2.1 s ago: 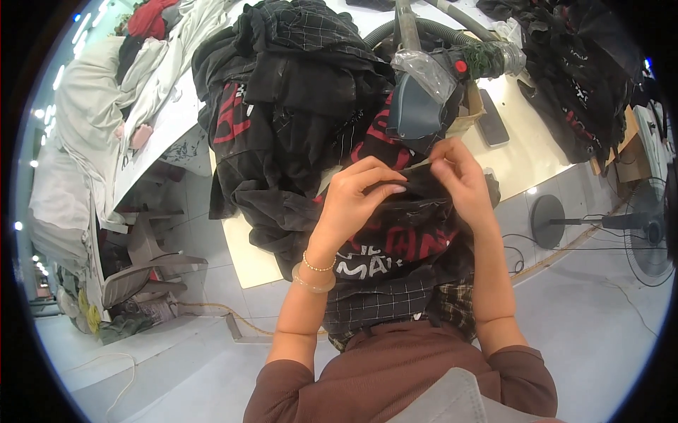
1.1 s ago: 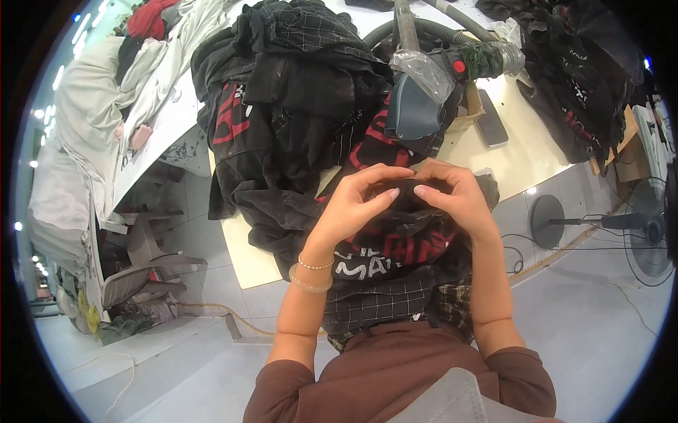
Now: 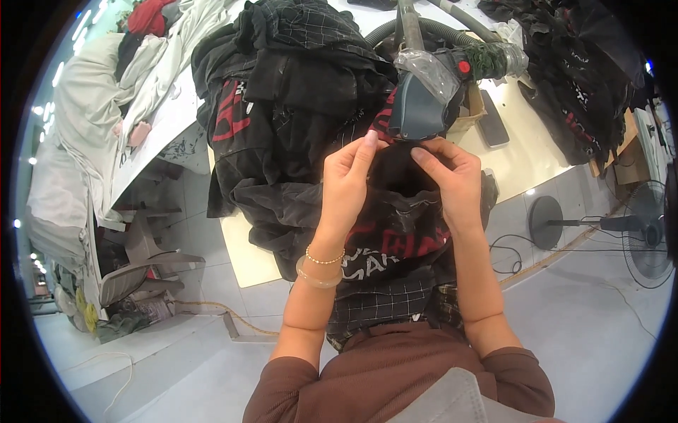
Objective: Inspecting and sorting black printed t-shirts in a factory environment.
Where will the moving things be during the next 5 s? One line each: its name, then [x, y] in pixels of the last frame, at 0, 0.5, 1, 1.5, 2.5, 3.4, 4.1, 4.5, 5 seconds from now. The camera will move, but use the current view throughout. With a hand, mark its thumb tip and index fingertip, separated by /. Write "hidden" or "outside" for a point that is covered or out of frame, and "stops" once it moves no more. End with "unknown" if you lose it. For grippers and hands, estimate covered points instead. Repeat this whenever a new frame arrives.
left hand: [381, 142]/[390, 147] [395, 154]/[391, 154] [397, 149]/[394, 149] [394, 159]/[389, 158] [392, 195]/[391, 179] [405, 187]/[397, 172] [401, 155]/[397, 145] [404, 153]/[400, 146] [400, 164]/[396, 152]
right hand: [414, 152]/[413, 152] [413, 154]/[411, 152] [416, 152]/[413, 149] [417, 162]/[417, 153] [433, 169]/[437, 159] [420, 164]/[423, 165] [415, 162]/[422, 155] [415, 163]/[424, 157] [413, 163]/[418, 152]

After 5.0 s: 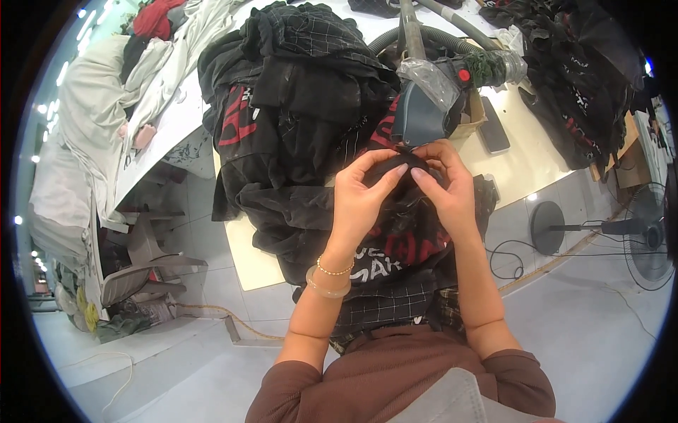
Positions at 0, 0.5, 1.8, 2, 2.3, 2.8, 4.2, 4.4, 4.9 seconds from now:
black t-shirt with red and white print and checked hem: [394, 243] [394, 244] [394, 243] [396, 243] [396, 243] [394, 244] [384, 252] stops
left hand: [403, 170]/[399, 158] [399, 171]/[395, 163] [406, 157]/[396, 160] [404, 157]/[393, 161] [396, 159]/[383, 164] [407, 156]/[396, 162] [372, 201]/[359, 198] [340, 203]/[345, 199] [355, 200]/[367, 204]
right hand: [415, 170]/[420, 159] [420, 162]/[423, 154] [421, 176]/[427, 176] [419, 175]/[425, 176] [413, 164]/[419, 162] [425, 168]/[427, 173] [405, 244]/[414, 239] [452, 201]/[451, 202] [485, 170]/[479, 166]

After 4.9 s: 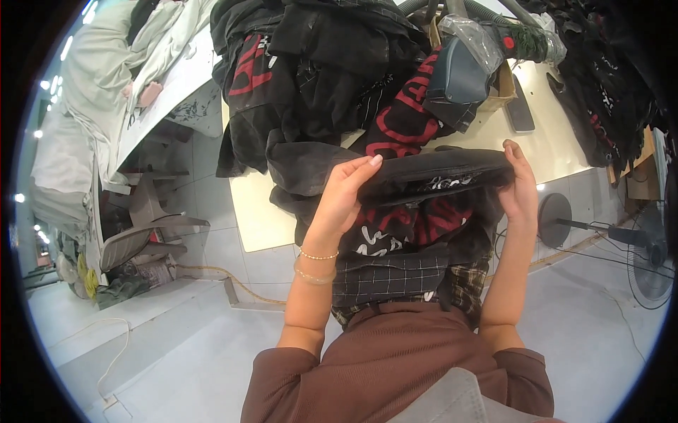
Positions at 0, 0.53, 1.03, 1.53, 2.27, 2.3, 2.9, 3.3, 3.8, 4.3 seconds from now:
black t-shirt with red and white print and checked hem: [400, 222] [403, 218] [412, 222] [414, 213] [415, 211] [414, 211] [408, 220] [407, 221] [403, 217] [401, 220]
left hand: [376, 160]/[388, 166] [400, 159]/[410, 167] [425, 178]/[423, 165] [430, 129]/[418, 126] [443, 117]/[428, 119] [443, 119]/[427, 119] [378, 201]/[377, 196] [365, 184]/[371, 180] [319, 158]/[323, 142] [371, 186]/[369, 164]
right hand: [511, 147]/[505, 142] [455, 163]/[455, 154] [443, 151]/[448, 151] [443, 146]/[465, 135] [454, 133]/[474, 131] [453, 132]/[474, 131] [468, 186]/[475, 184] [471, 182]/[467, 175] [505, 165]/[503, 153] [481, 194]/[490, 159]

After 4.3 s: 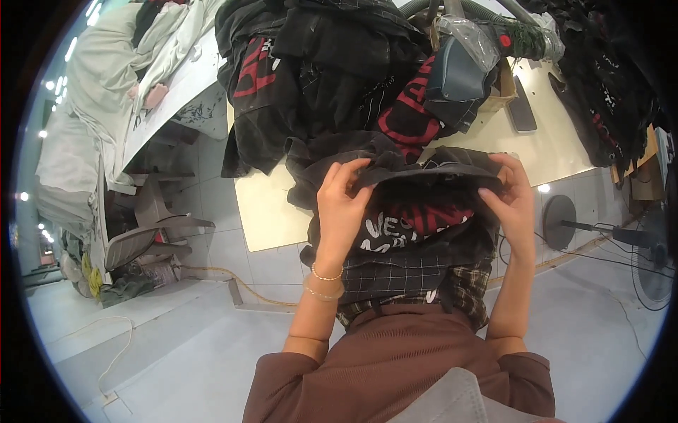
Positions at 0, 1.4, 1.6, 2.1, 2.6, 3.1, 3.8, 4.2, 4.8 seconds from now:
black t-shirt with red and white print and checked hem: [403, 220] [417, 222] [420, 220] [420, 221] [418, 232] [416, 222] [420, 211] stops
left hand: [373, 186]/[371, 164] [415, 202]/[414, 149] [419, 195]/[417, 145] [414, 199]/[406, 140] [421, 211]/[417, 176] [434, 174]/[430, 160] [432, 123]/[428, 120] stops
right hand: [483, 194]/[491, 159] [427, 185]/[430, 180] [444, 162]/[447, 163] [426, 190]/[424, 172] [437, 163]/[442, 163] [461, 141]/[461, 145] [455, 124]/[455, 127] unknown

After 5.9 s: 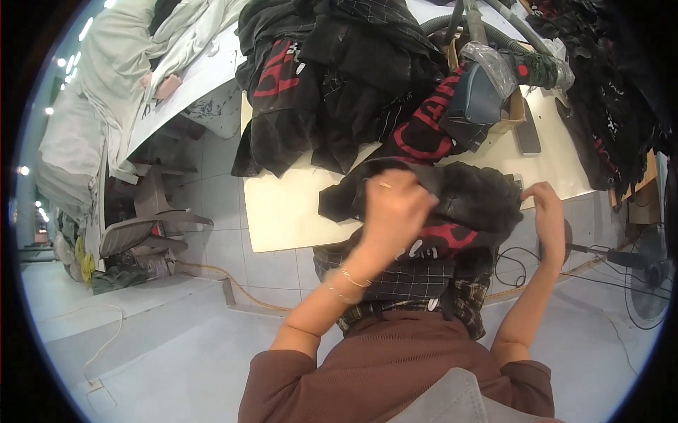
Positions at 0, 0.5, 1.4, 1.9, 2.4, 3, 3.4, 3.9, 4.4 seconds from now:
left hand: [427, 206]/[419, 199] [418, 227]/[412, 224] [437, 181]/[440, 159] [430, 177]/[436, 161] [446, 173]/[442, 164] [441, 150]/[442, 149] [434, 137]/[436, 136] [431, 131]/[434, 126] [432, 131]/[437, 126]
right hand: [534, 198]/[529, 194] [389, 185]/[390, 169] [496, 152]/[487, 157] [451, 179]/[458, 159] [466, 145]/[470, 144] [453, 150]/[458, 143] [451, 153]/[457, 150] [458, 131]/[457, 131] [459, 132]/[458, 131]

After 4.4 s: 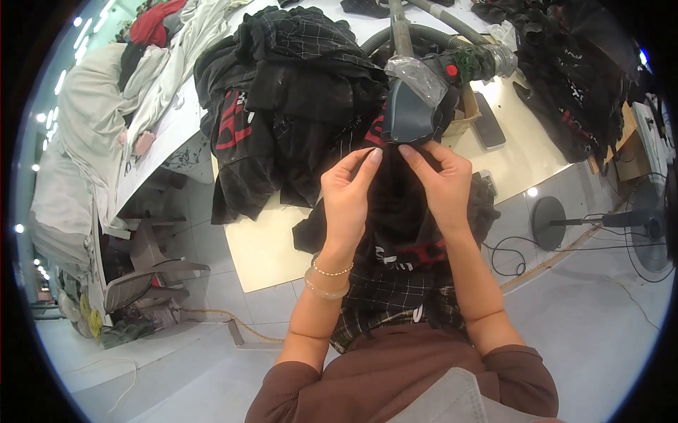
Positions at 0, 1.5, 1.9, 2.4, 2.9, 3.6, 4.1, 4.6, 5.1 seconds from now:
left hand: [378, 155]/[383, 148] [387, 179]/[384, 172] [386, 170]/[381, 168] [384, 175]/[377, 178] [389, 158]/[378, 161] [392, 173]/[375, 164] [390, 193]/[384, 177] [372, 195]/[366, 198] [382, 195]/[380, 191]
right hand: [406, 149]/[406, 148] [411, 169]/[415, 165] [429, 148]/[423, 156] [421, 165]/[422, 152] [405, 163]/[406, 161] [415, 158]/[414, 157] [418, 190]/[422, 182] [437, 195]/[434, 188] [401, 183]/[409, 178]

